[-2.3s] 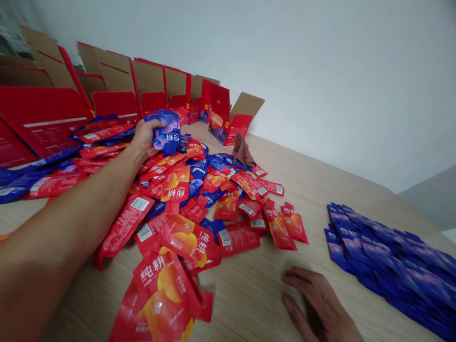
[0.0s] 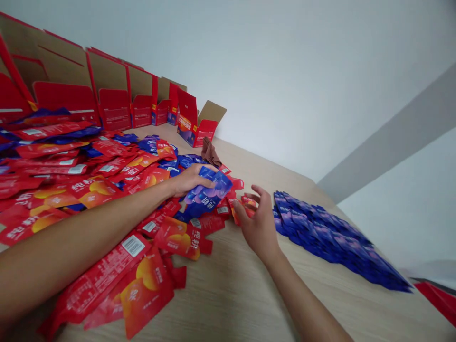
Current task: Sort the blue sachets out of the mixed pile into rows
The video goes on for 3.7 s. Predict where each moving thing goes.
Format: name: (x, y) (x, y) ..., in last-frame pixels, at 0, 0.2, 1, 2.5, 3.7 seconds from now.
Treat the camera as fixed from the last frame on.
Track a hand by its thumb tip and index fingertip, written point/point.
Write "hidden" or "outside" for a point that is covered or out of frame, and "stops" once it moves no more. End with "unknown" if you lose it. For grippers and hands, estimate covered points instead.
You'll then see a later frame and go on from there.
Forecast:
blue sachet: (204, 198) (214, 215) (239, 265) (439, 335) outside
blue sachet: (216, 181) (225, 200) (225, 223) hidden (382, 307)
left hand: (219, 185)/(220, 176) (227, 203)/(232, 193) (235, 225)/(243, 213) unknown
right hand: (231, 202)/(245, 188) (240, 217)/(251, 207) (247, 278)/(239, 261) (425, 334)/(423, 333) (408, 322)/(413, 309)

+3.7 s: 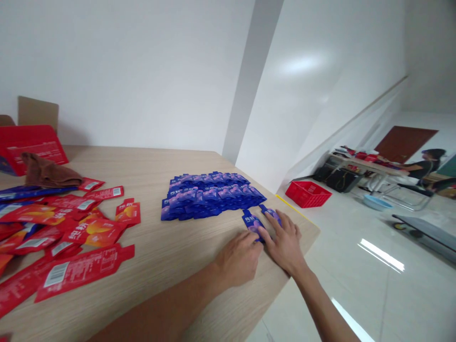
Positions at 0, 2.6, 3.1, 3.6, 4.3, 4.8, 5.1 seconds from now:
blue sachet: (254, 226) hidden (267, 223) stops
blue sachet: hidden hidden hidden (73, 207) (189, 271) (199, 257) (253, 227)
blue sachet: hidden hidden hidden (57, 239) (156, 329) (165, 321) (165, 320)
blue sachet: hidden hidden hidden (67, 261) outside outside outside
right hand: (261, 227)/(264, 215) (168, 276)/(163, 254) (164, 266)/(158, 252) (151, 261)/(156, 241) (180, 261)/(192, 249) (209, 270)/(209, 261) (252, 234)/(256, 230)

